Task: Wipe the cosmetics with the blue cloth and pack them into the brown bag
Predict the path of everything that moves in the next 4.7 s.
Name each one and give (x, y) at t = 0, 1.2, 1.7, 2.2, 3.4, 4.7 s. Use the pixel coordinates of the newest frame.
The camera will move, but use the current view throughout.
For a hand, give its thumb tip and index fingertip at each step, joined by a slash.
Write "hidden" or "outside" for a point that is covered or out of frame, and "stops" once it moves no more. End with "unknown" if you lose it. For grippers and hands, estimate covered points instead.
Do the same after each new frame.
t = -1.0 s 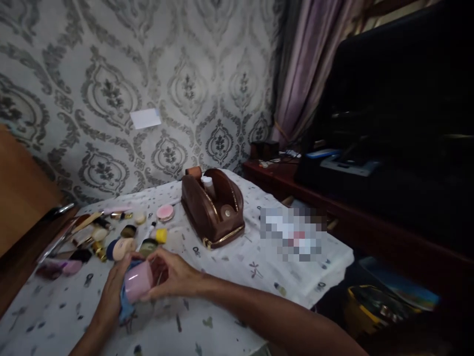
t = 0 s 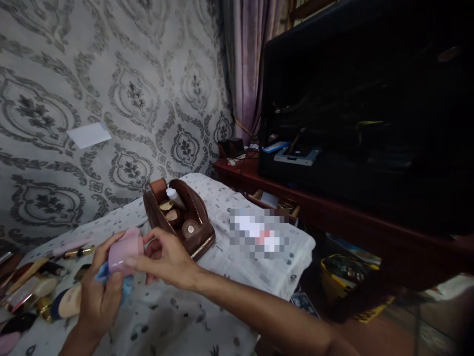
blue cloth: (118, 285) (184, 258) (182, 260) (182, 262) (129, 242) (135, 289)
pink jar: (126, 251) hidden hidden hidden (183, 222) (183, 222)
round pink compact: (130, 237) (130, 237) (130, 237) (130, 237) (135, 235) (148, 290)
left hand: (117, 264)/(121, 235) (178, 253)/(186, 237) (179, 254)/(186, 238) (176, 257)/(184, 239) (135, 237)/(128, 237) (141, 281)/(140, 269)

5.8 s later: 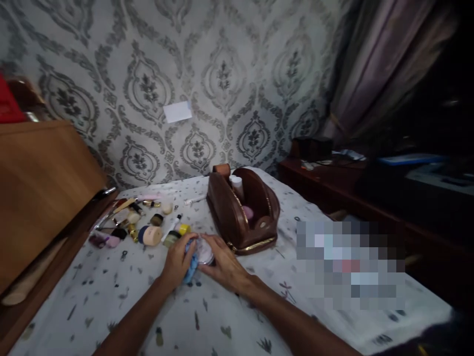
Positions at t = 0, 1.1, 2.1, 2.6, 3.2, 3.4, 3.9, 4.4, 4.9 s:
blue cloth: (191, 264) (157, 247) (141, 241) (133, 238) (137, 244) (137, 245) (134, 222) (146, 219) (159, 215)
round pink compact: (204, 252) (205, 231) stops
pink tube with silver cap: (149, 197) (149, 197) (149, 197) (149, 197) (149, 197) (149, 197) (149, 197) (149, 197) (161, 200)
left hand: (195, 242)/(199, 237) (150, 221)/(157, 218) unknown
right hand: (200, 265)/(197, 236) (203, 255)/(196, 253) (202, 260)/(200, 260) stops

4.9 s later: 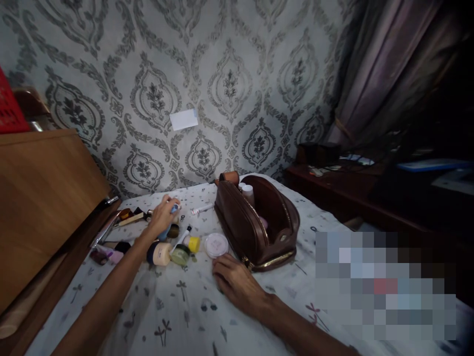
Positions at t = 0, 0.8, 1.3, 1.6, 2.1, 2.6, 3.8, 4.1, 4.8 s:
blue cloth: (166, 227) (176, 218) (180, 234) (195, 251) hidden hidden (153, 306) (146, 332) (197, 287)
pink tube with silver cap: (167, 211) (183, 215) (194, 217) (194, 229) (189, 226) (189, 226) (184, 266) (181, 281) (201, 274)
beige bottle with navy cap: (159, 253) (159, 253) (159, 253) (159, 253) (137, 250) hidden (137, 257) stops
small yellow container: (194, 244) (194, 244) (194, 244) (189, 243) (181, 241) (171, 245) stops
shiny gold tube: (138, 248) (138, 248) (138, 248) (138, 248) (125, 259) hidden (119, 263) stops
left hand: (176, 209)/(178, 205) (186, 200)/(182, 197) (193, 210)/(192, 208) (199, 249)/(203, 240) (170, 245)/(184, 241) (149, 233)/(157, 228) (166, 258)/(164, 257) (163, 273)/(160, 264) (200, 276)/(197, 272)
right hand: (216, 275)/(214, 281) (215, 276)/(215, 280) (216, 277)/(215, 281) (216, 277)/(215, 281) (217, 278)/(215, 281) (216, 279)/(216, 281) (212, 289)/(216, 283) (213, 289)/(212, 278) (205, 285)/(203, 272)

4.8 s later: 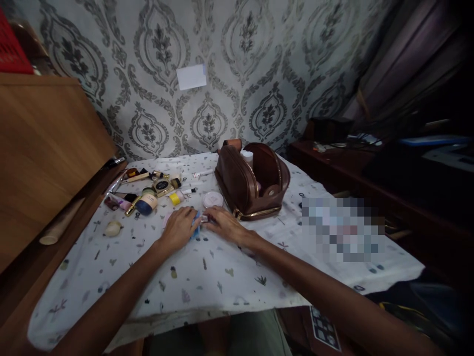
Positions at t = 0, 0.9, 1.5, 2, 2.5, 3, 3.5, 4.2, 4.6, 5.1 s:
blue cloth: (196, 226) (195, 221) (172, 217) (177, 215) (193, 222) (181, 227) (184, 226) (189, 229) (186, 244) (180, 250)
pink tube with silver cap: (200, 220) (193, 221) (188, 222) (186, 226) (200, 224) (191, 225) (197, 224) (210, 224) (211, 246) (206, 243)
left hand: (200, 218)/(197, 217) (192, 218)/(198, 213) (173, 217)/(174, 215) (170, 217)/(175, 213) (187, 227)/(192, 221) (186, 233)/(186, 219) (193, 227)/(186, 223) (183, 224)/(190, 220) (187, 226)/(191, 223) (184, 218)/(182, 229)
right hand: (203, 225)/(202, 217) (195, 228)/(199, 221) (197, 223)/(197, 217) (197, 224)/(197, 217) (198, 217)/(205, 224) (202, 214)/(205, 219) (204, 223)/(200, 215) (206, 209)/(205, 212) (196, 229)/(193, 242) (192, 243)/(191, 237)

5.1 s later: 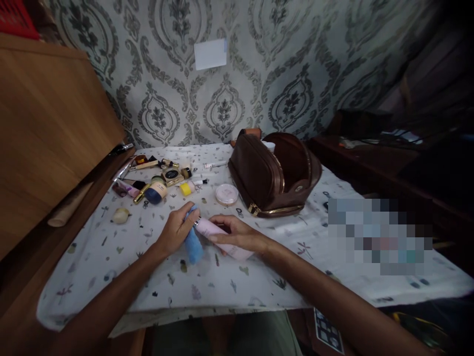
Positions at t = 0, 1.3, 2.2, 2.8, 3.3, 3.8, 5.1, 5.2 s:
blue cloth: (193, 243) (193, 211) (207, 227) (191, 242) (214, 218) (213, 234) (220, 213) (220, 213)
pink tube with silver cap: (221, 238) (221, 227) (220, 213) (219, 209) (225, 206) (233, 208) (293, 146) (289, 149)
left hand: (199, 210)/(196, 221) (201, 198)/(197, 189) (224, 239)/(216, 216) (206, 216)/(199, 235) (226, 220)/(220, 208) (235, 215)/(230, 216) (233, 200)/(227, 206) (233, 200)/(226, 206)
right hand: (209, 237)/(206, 231) (220, 216)/(212, 212) (232, 201)/(227, 200) (239, 200)/(230, 190) (241, 204)/(236, 195) (274, 187)/(256, 183) (304, 135)/(302, 133) (298, 137)/(296, 135)

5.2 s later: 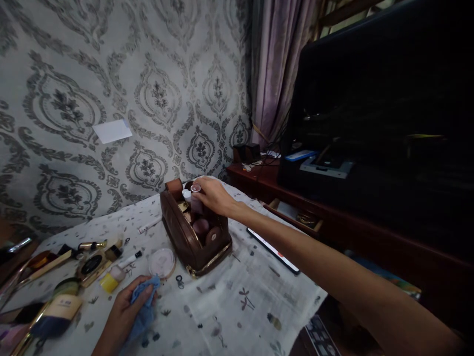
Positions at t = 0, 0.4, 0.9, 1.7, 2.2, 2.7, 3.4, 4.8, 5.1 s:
blue cloth: (144, 307) (146, 306) (147, 307) (144, 309) (123, 307) hidden hidden hidden hidden
slim black and gold tube: (90, 246) (90, 246) (90, 246) (90, 246) (90, 246) (90, 246) (90, 246) (70, 251) (85, 249)
left hand: (154, 282)/(156, 286) (156, 283)/(157, 288) (154, 288)/(159, 285) (155, 289)/(157, 289) (127, 278)/(133, 291) (106, 283)/(113, 275) (112, 285)/(119, 278) stops
right hand: (194, 193)/(194, 191) (194, 196)/(191, 194) (190, 195)/(189, 197) (180, 190)/(182, 195) (147, 287)/(145, 283) (139, 275)/(134, 267) (140, 232)/(137, 233) (74, 250)/(81, 249) (96, 243)/(100, 245)

